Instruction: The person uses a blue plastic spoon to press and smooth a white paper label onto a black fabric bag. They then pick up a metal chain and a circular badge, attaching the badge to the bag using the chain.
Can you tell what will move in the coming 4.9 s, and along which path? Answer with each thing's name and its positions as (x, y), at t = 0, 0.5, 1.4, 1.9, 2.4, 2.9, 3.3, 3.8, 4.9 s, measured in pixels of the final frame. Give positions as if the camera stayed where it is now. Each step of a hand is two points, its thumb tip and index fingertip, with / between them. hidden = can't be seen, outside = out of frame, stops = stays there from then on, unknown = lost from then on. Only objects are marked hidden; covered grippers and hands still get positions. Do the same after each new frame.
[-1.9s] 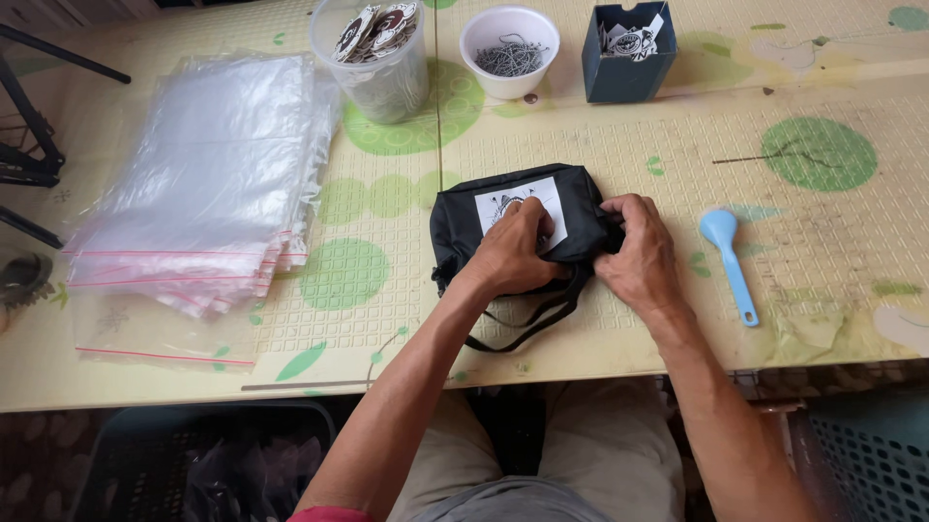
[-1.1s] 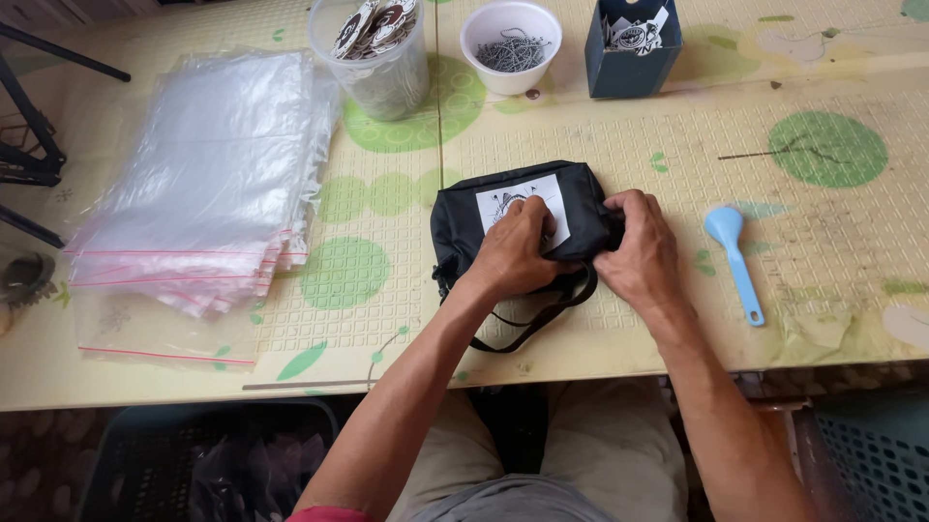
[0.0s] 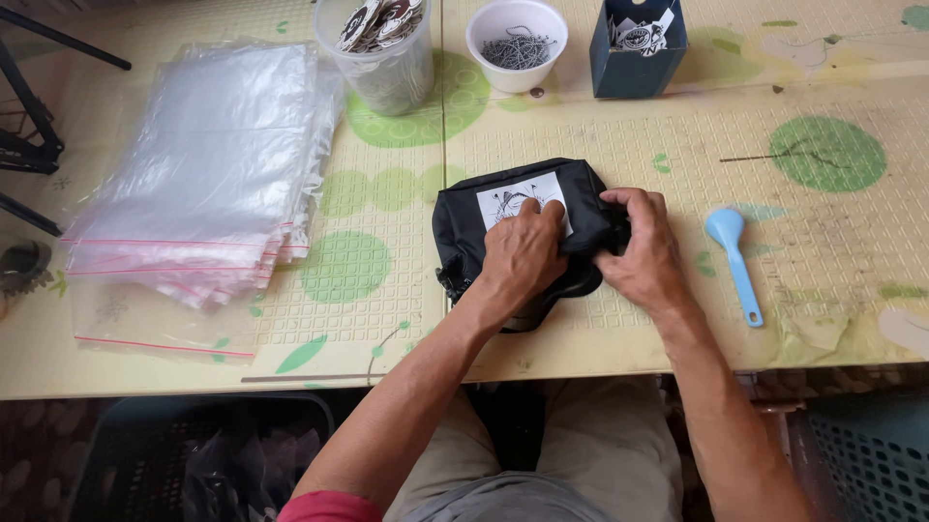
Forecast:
left hand: (549, 256)/(548, 230) (546, 256)/(543, 232) (541, 255)/(542, 229) (481, 265)/(476, 252) (470, 265)/(470, 250) (460, 283)/(466, 244) (455, 270)/(460, 242) (451, 253)/(459, 245) (428, 251)/(437, 224)
right hand: (596, 247)/(606, 197) (603, 231)/(614, 192) (597, 246)/(582, 201) (597, 244)/(592, 206) (606, 254)/(606, 202) (613, 253)/(605, 208) (604, 252)/(603, 216) (461, 274)/(466, 274) (455, 273)/(446, 274)

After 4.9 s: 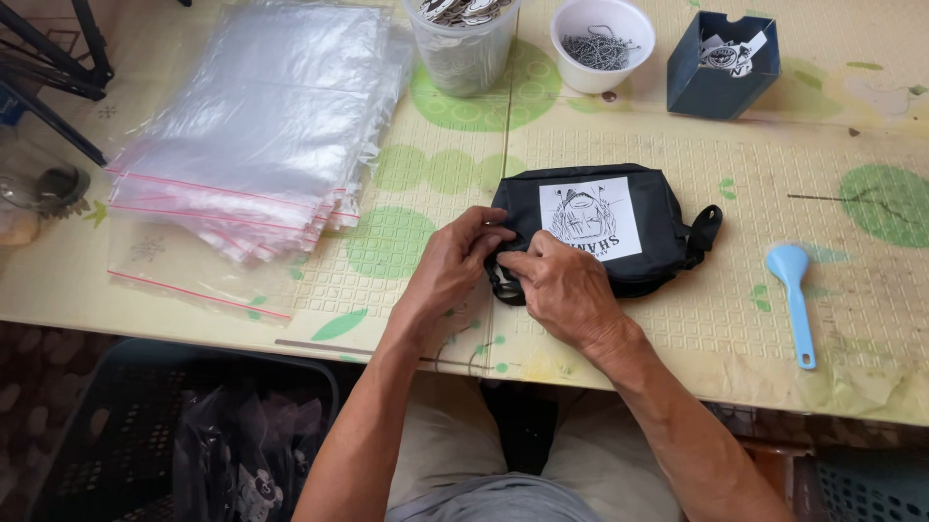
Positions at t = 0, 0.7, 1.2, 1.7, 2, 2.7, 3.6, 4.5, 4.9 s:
left hand: (495, 241)/(508, 215) (512, 258)/(525, 251) (513, 263)/(524, 255) (523, 259)/(534, 255) (514, 257)/(525, 255) (581, 287)/(582, 268) (620, 276)/(615, 239) (625, 258)/(616, 237) (617, 256)/(613, 234)
right hand: (517, 267)/(506, 267) (531, 276)/(527, 270) (536, 275)/(542, 270) (553, 285)/(563, 280) (595, 292)/(607, 288) (652, 281)/(655, 236) (669, 267)/(665, 229) (642, 276)/(672, 235) (655, 264)/(670, 234)

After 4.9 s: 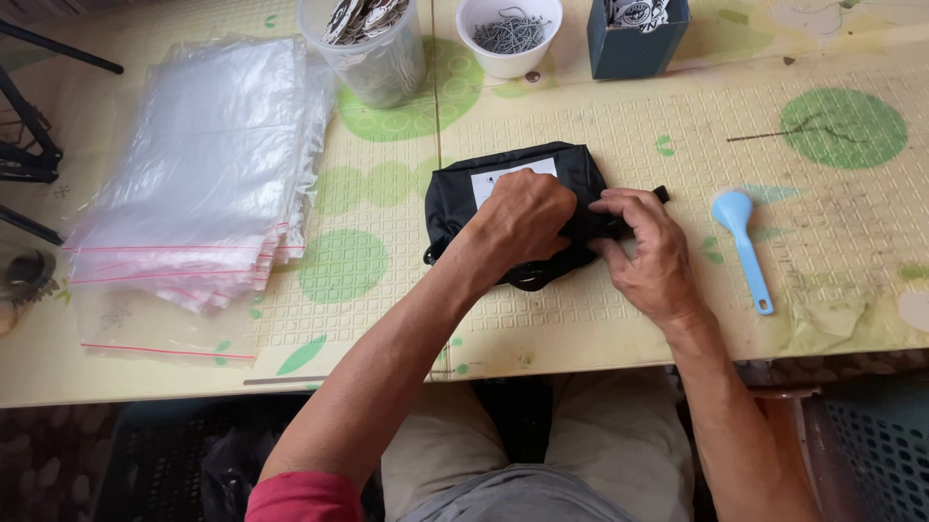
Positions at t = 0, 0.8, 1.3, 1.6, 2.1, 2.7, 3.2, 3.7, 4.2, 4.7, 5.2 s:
black fabric bag with white label: (517, 212) (518, 208) (517, 203) (518, 200) (517, 200) (517, 201) (517, 200) stops
left hand: (558, 236)/(550, 215) (537, 304)/(532, 282) (553, 297)/(558, 261) (567, 286)/(558, 266) (567, 276)/(550, 273) (550, 266)/(549, 268) (553, 260)/(546, 252) (555, 267)/(550, 244) (553, 242)/(547, 244) (556, 263)/(551, 242) (555, 263)/(550, 243)
right hand: (589, 239)/(594, 207) (598, 249)/(593, 248) (596, 227)/(580, 236) (584, 219)/(581, 226) (569, 226)/(587, 235) (567, 245)/(585, 218) (600, 224)/(585, 204) (583, 218)/(584, 196) (558, 228)/(579, 194) (582, 207)/(586, 196) (594, 213)/(602, 174)

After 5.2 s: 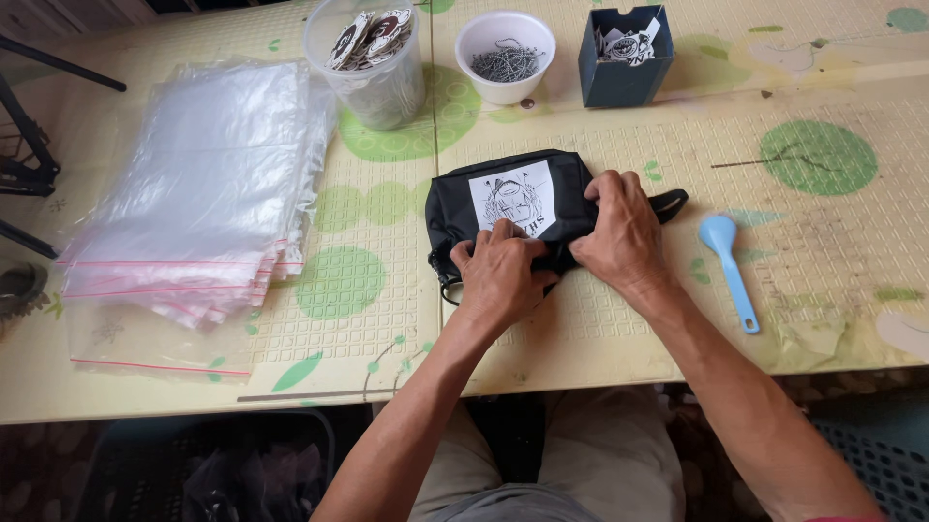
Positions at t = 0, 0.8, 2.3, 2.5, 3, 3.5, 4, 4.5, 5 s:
left hand: (551, 280)/(546, 262) (560, 252)/(554, 253) (553, 243)/(562, 239) (551, 241)/(562, 238) (538, 245)/(557, 246) (540, 247)/(557, 244) (554, 244)/(558, 244) (554, 244)/(558, 238) (559, 244)/(569, 238)
right hand: (588, 233)/(595, 196) (592, 225)/(606, 204) (579, 249)/(572, 246) (579, 248)/(569, 240) (576, 248)/(569, 246) (573, 247)/(568, 236) (570, 243)/(571, 234) (577, 241)/(563, 243) (584, 237)/(587, 238)

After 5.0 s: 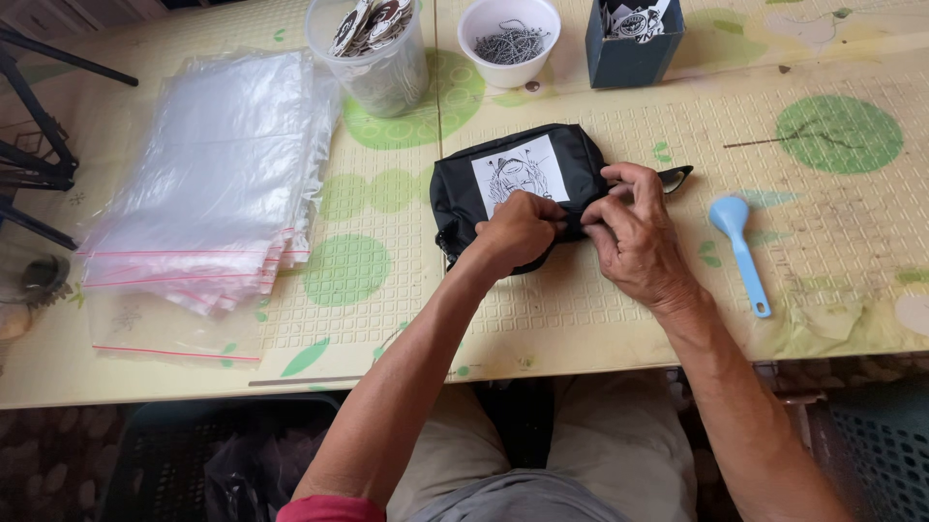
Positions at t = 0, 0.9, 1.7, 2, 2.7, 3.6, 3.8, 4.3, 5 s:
black fabric bag with white label: (520, 191) (519, 188) (513, 206) (513, 206) (507, 213) (509, 215) (506, 213) stops
left hand: (562, 228)/(572, 223) (565, 231)/(571, 228) (561, 241)/(562, 245) (558, 236)/(549, 231) (496, 272)/(502, 258) (491, 257)/(500, 256) (493, 256)/(495, 257) (494, 256)/(488, 253) (494, 263)/(493, 261)
right hand: (586, 220)/(590, 221) (589, 204)/(580, 166) (583, 229)/(578, 203) (587, 228)/(579, 209) (517, 258)/(537, 262) (519, 289)/(526, 286) (531, 275)/(552, 279) (546, 273)/(559, 262) (573, 241)/(574, 247)

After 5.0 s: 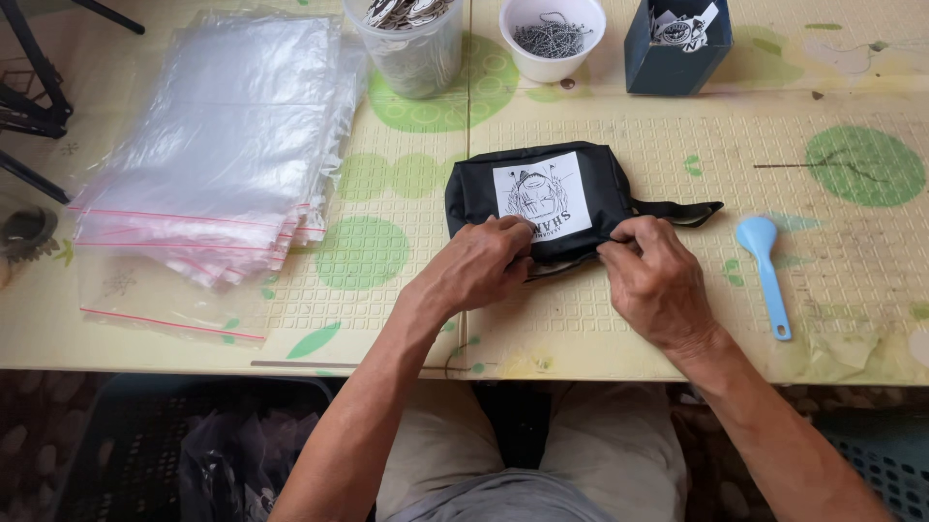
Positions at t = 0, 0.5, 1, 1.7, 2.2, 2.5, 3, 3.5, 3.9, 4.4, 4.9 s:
left hand: (524, 262)/(522, 261) (524, 254)/(521, 256) (535, 262)/(539, 252) (529, 269)/(537, 265) (581, 273)/(585, 246) (579, 262)/(585, 252) (578, 261)/(578, 261) (585, 281)/(576, 264) (590, 272)/(589, 264) (619, 277)/(608, 279) (619, 271)/(612, 276)
right hand: (607, 248)/(607, 254) (538, 268)/(560, 265) (555, 259)/(568, 262) (610, 258)/(621, 254) (611, 275)/(632, 279) (618, 273)/(624, 277) (620, 252)/(635, 255) (589, 297)/(589, 236) (608, 291)/(602, 238) (627, 257)/(619, 229) (630, 257)/(626, 247)

